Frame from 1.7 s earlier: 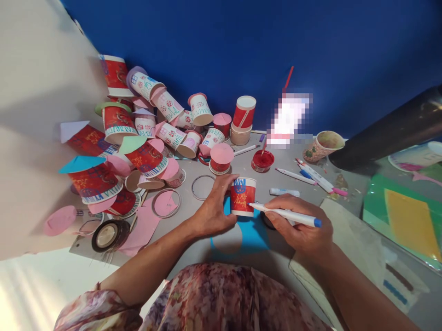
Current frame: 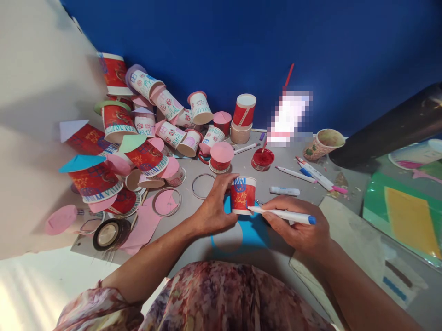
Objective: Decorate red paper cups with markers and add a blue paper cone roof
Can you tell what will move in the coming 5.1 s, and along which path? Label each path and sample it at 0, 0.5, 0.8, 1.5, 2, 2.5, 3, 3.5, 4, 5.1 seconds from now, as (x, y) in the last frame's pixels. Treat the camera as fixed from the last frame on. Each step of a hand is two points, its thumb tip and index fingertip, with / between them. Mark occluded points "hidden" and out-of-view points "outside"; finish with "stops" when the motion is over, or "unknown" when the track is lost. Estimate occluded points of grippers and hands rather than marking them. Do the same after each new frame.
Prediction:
white marker with blue end: (282, 214) (284, 214) (287, 211) (291, 210) (293, 209) (294, 211) (293, 214) (293, 215) (286, 217) (295, 211)
right hand: (265, 210)/(261, 212) (267, 209)/(263, 213) (269, 207)/(266, 209) (273, 205)/(270, 208) (275, 204)/(272, 208) (275, 205)/(273, 208) (275, 209)/(271, 212) (273, 209)/(271, 214) (269, 212)/(265, 215) (275, 205)/(273, 209)

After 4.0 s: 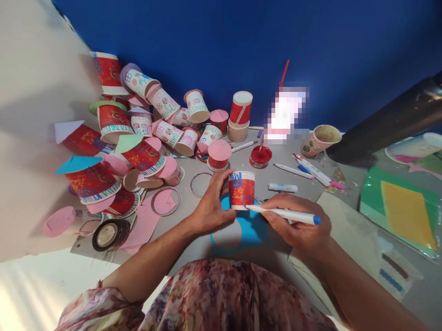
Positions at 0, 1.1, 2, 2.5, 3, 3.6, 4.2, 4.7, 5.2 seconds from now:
red paper cup: (242, 191) (242, 192) (244, 193) (244, 194) (245, 195) (243, 193) (243, 192) (237, 197) (247, 206)
white marker with blue end: (283, 213) (292, 207) (290, 209) (290, 207) (290, 206) (286, 209) (308, 197) (286, 192) (274, 194)
left hand: (240, 212)/(237, 173) (240, 212)/(237, 173) (244, 213)/(238, 174) (241, 213)/(240, 176) (239, 215)/(241, 176) (241, 213)/(238, 175) (245, 216)/(236, 175) (222, 183)/(245, 186) (230, 183)/(247, 193)
right hand: (266, 208)/(263, 212) (272, 202)/(270, 206) (271, 201)/(270, 206) (270, 201)/(270, 203) (269, 200)/(268, 205) (267, 203)/(267, 210) (282, 186)/(274, 179) (268, 193)/(267, 178) (254, 239)/(255, 181)

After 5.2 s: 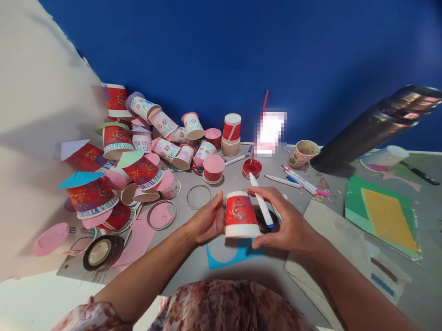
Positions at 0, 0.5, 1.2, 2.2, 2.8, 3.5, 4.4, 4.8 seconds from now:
red paper cup: (241, 215) (237, 207) (224, 190) (229, 195) (231, 197) (231, 200) stops
white marker with blue end: (261, 200) (266, 192) (247, 202) stops
white marker with teal end: hidden hidden hidden (293, 184) (278, 200) (268, 207) (265, 212) (269, 208)
left hand: (225, 193)/(241, 203) (231, 228)/(236, 185) (221, 207)/(216, 174) (230, 218)/(222, 181) (240, 218)/(225, 183) (233, 219)/(230, 181) (233, 223)/(229, 184) (229, 222)/(231, 185)
right hand: (249, 247)/(247, 190) (250, 225)/(256, 180) (272, 197)/(257, 190) (275, 191)/(276, 193) (264, 197)/(259, 203) (252, 206)/(253, 210) (250, 211)/(251, 215) (254, 208)/(254, 213)

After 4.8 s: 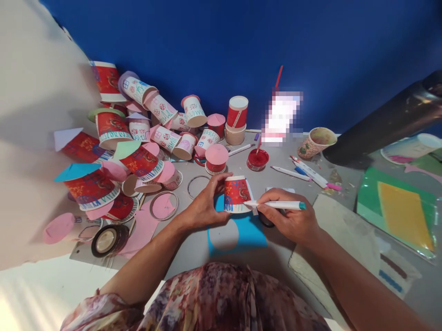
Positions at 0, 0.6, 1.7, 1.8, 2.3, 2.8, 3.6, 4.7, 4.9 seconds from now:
red paper cup: (237, 194) (237, 194) (238, 194) (237, 193) (237, 198) (241, 195) (244, 200) (238, 196) (239, 196)
white marker with teal end: (275, 204) (278, 203) (286, 198) (283, 201) (274, 213) (284, 203) (267, 190) (279, 207) (279, 208)
left hand: (231, 216)/(234, 178) (232, 217)/(233, 179) (234, 217)/(231, 179) (236, 217)/(231, 179) (239, 223)/(235, 181) (243, 221)/(236, 179) (242, 234)/(240, 181) (230, 215)/(236, 178) (231, 215)/(234, 179)
right hand: (259, 204)/(258, 209) (261, 204)/(261, 209) (270, 197)/(269, 203) (266, 201)/(264, 205) (258, 212)/(257, 217) (268, 201)/(265, 204) (250, 229)/(252, 179) (266, 207)/(260, 208) (267, 206)/(263, 209)

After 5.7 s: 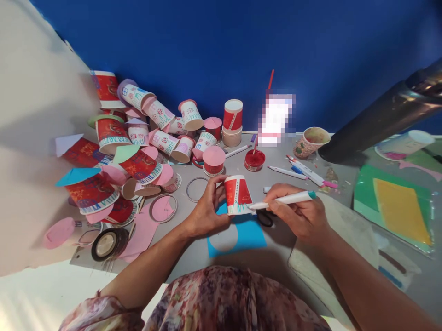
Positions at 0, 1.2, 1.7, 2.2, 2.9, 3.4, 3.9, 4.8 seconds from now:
red paper cup: (238, 195) (241, 200) (241, 200) (245, 201) (246, 203) (241, 204) (239, 199) (240, 198)
white marker with teal end: (282, 200) (258, 190) (270, 183) (262, 185) (259, 186) (260, 186) (279, 209) (282, 201)
left hand: (239, 220)/(229, 182) (235, 224)/(236, 181) (230, 221)/(230, 183) (226, 206)/(239, 184) (234, 215)/(238, 184) (237, 228)/(238, 182) (240, 226)/(234, 182) (239, 226)/(232, 185)
right hand: (269, 200)/(264, 207) (248, 222)/(248, 181) (255, 221)/(256, 171) (260, 221)/(254, 171) (254, 220)/(252, 173) (256, 233)/(253, 172) (259, 209)/(257, 210) (265, 202)/(262, 208)

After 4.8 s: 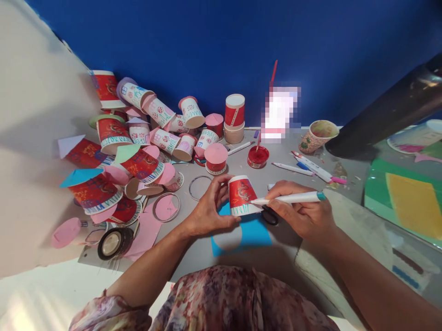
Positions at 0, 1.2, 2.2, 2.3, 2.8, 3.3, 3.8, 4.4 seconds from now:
white marker with teal end: (287, 199) (297, 193) (294, 187) (291, 189) (286, 201) (286, 200) (291, 191) (298, 184)
left hand: (243, 224)/(234, 183) (242, 223)/(232, 182) (241, 219)/(234, 179) (242, 218)/(234, 179) (245, 216)/(234, 177) (247, 214)/(232, 179) (251, 214)/(233, 179) (246, 214)/(232, 178)
right hand: (270, 200)/(266, 207) (279, 192)/(277, 201) (276, 186)/(273, 191) (274, 189)/(271, 194) (266, 201)/(264, 205) (268, 197)/(265, 202) (274, 190)/(272, 196) (279, 181)/(278, 188)

